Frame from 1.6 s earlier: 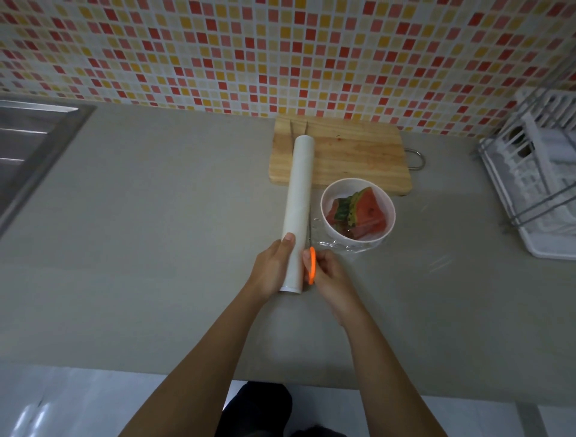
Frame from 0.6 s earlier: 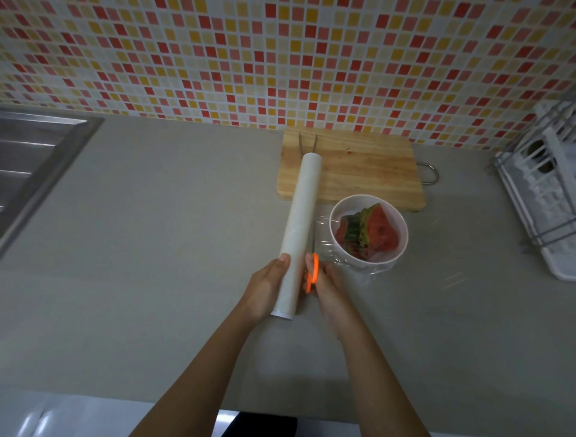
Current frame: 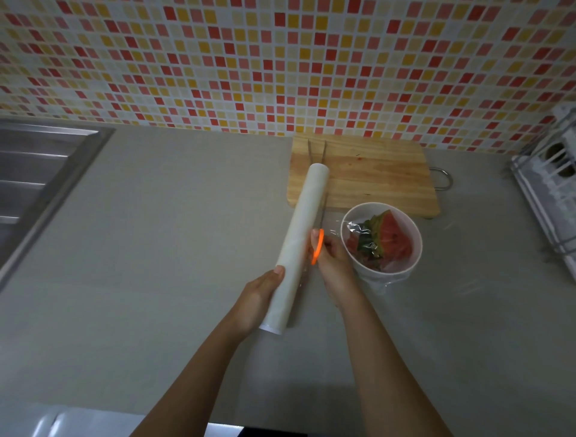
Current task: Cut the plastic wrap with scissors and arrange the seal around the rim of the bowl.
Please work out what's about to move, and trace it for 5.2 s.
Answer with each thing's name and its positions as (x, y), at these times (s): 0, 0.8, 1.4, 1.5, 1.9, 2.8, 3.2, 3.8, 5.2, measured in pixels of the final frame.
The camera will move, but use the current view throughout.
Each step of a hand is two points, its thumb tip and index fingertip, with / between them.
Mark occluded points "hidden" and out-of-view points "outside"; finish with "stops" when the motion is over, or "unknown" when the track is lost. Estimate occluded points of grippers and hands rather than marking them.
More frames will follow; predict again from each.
white roll of plastic wrap: (297, 245) (265, 250) (246, 235) (245, 236) (247, 244) stops
orange-handled scissors: (320, 234) (311, 201) (296, 254) (293, 255) (280, 264) stops
white bowl of watermelon with plastic wrap: (382, 240) (382, 240) (382, 240) (382, 240) (382, 240) (377, 239) (364, 263) (362, 259) (362, 259)
left hand: (281, 269)/(297, 281) (245, 273)/(261, 289) (241, 254)/(235, 264) (240, 256)/(231, 265) (243, 271)/(233, 262) (322, 225)/(341, 244) (325, 216)/(346, 238) (292, 203)/(298, 219) (324, 207)/(325, 226)
right hand: (310, 228)/(303, 247) (302, 196)/(299, 214) (289, 259)/(297, 266) (288, 258)/(297, 266) (276, 267)/(286, 270) (432, 204)/(391, 220) (432, 222)/(390, 245) (415, 213)/(389, 230) (393, 210)/(377, 220)

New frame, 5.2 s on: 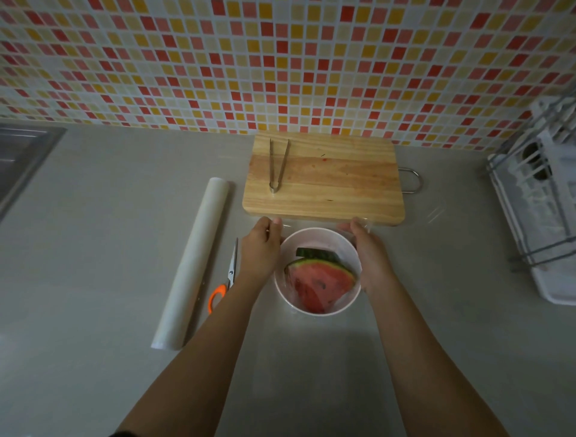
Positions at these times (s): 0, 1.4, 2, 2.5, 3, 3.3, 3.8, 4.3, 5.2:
left hand: (275, 219)/(277, 238) (279, 247)/(286, 233) (289, 246)/(296, 238) (285, 246)/(296, 236) (284, 247)/(297, 237) (261, 223)/(276, 233) (250, 270)/(268, 276) (268, 221)/(302, 233) (272, 228)/(293, 223)
right hand: (351, 219)/(334, 230) (364, 242)/(363, 237) (421, 244)/(414, 233) (381, 229)/(333, 227) (384, 234)/(349, 259) (384, 236)/(349, 265) (357, 218)/(321, 237) (356, 213)/(328, 226) (354, 223)/(328, 226)

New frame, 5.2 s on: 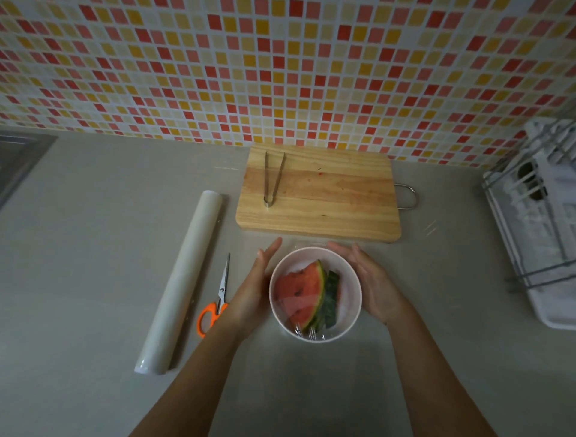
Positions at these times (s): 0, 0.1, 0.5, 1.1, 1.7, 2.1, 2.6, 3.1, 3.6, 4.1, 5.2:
left hand: (264, 247)/(287, 241) (269, 246)/(295, 243) (279, 235)/(306, 245) (280, 234)/(309, 250) (272, 238)/(284, 252) (273, 251)/(298, 243) (279, 232)/(300, 235) (301, 223)/(329, 255) (294, 226)/(298, 257) (288, 240)/(285, 285) (228, 248)/(262, 257)
right hand: (349, 244)/(322, 246) (344, 244)/(319, 246) (338, 242)/(315, 248) (360, 233)/(317, 252) (370, 236)/(352, 268) (356, 250)/(327, 245) (364, 245)/(336, 243) (351, 246)/(317, 265) (362, 245)/(330, 273) (357, 250)/(325, 281) (398, 242)/(359, 252)

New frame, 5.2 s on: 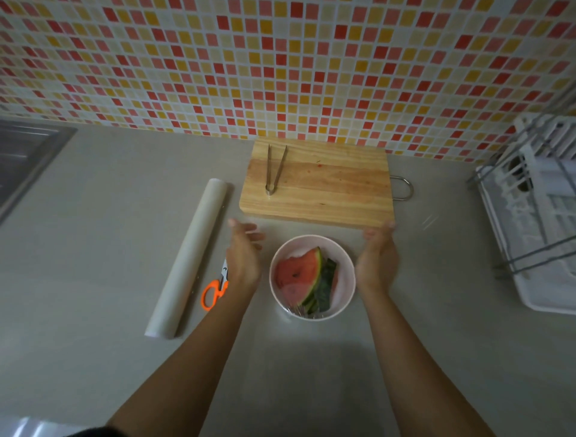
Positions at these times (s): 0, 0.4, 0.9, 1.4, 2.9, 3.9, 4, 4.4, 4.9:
white bowl of watermelon with plastic wrap: (312, 278) (320, 278) (320, 285) (319, 286) (314, 287) (314, 286) (310, 285) (304, 287) (303, 289)
left hand: (231, 226)/(263, 236) (242, 246)/(270, 237) (288, 260)/(295, 242) (269, 269)/(293, 255) (274, 231)/(312, 259) (274, 231)/(293, 258) (265, 234)/(288, 258) (259, 271)/(262, 252) (284, 262)/(281, 232)
right hand: (388, 222)/(353, 234) (375, 257)/(357, 262) (363, 254)/(336, 249) (372, 254)/(340, 248) (364, 257)/(328, 259) (364, 253)/(323, 256) (361, 253)/(322, 256) (355, 277)/(341, 254) (316, 267)/(323, 236)

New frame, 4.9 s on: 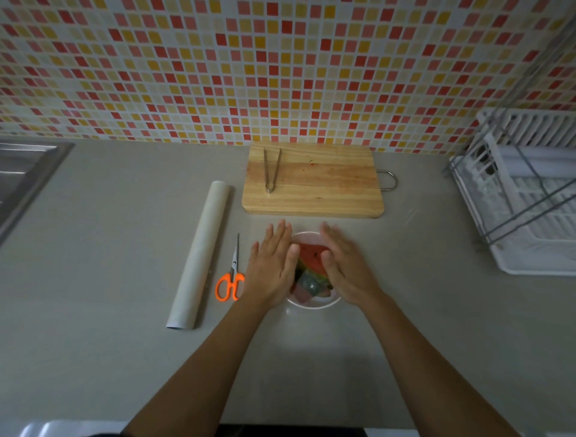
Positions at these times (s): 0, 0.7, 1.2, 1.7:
left hand: (293, 245)/(286, 222) (308, 242)/(303, 218) (260, 246)/(279, 267) (272, 266)/(281, 257)
right hand: (323, 247)/(324, 223) (318, 257)/(326, 224) (352, 269)/(355, 256) (342, 274)/(341, 259)

